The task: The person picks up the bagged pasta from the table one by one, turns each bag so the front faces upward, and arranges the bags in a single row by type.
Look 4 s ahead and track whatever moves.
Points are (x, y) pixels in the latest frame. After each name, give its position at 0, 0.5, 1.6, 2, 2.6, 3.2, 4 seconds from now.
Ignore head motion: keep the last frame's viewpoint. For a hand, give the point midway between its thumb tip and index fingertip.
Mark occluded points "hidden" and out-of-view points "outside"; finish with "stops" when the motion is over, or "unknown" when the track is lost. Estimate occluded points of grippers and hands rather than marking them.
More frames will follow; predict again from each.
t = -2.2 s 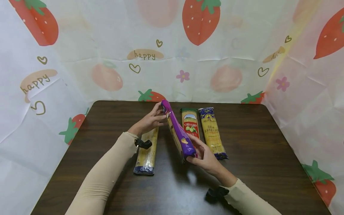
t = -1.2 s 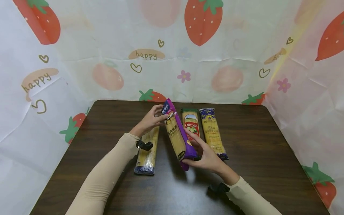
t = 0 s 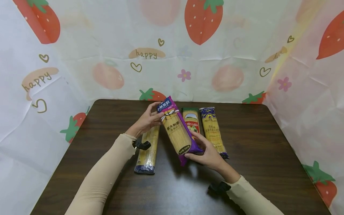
purple spaghetti bag: (178, 131) (177, 132) (171, 130) (171, 131) (171, 132) stops
right hand: (184, 139) (182, 141) (174, 141) (174, 141) (172, 142) (172, 144) (172, 145)

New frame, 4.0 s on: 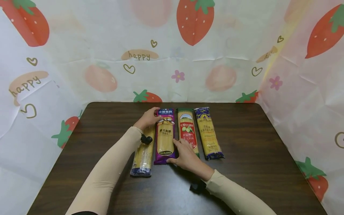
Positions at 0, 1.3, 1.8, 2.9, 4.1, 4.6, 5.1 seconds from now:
clear La Sicilia spaghetti bag with navy ends: (144, 147) (144, 147) (144, 147) (143, 147) (151, 143) (158, 140) (162, 135)
left hand: (160, 112) (149, 121) (150, 121) (149, 122) (144, 117) (149, 118) (150, 114)
right hand: (168, 147) (150, 155) (144, 159) (143, 158) (154, 153) (164, 151) (166, 145)

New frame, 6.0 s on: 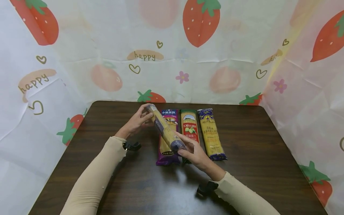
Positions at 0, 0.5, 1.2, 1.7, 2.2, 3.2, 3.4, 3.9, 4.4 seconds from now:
clear La Sicilia spaghetti bag with navy ends: (166, 128) (165, 129) (167, 130) (166, 131) (162, 131) (155, 133) (152, 132) (148, 132) (147, 133)
right hand: (173, 137) (171, 142) (174, 138) (171, 141) (168, 144) (161, 146) (158, 145) (152, 143) (150, 144)

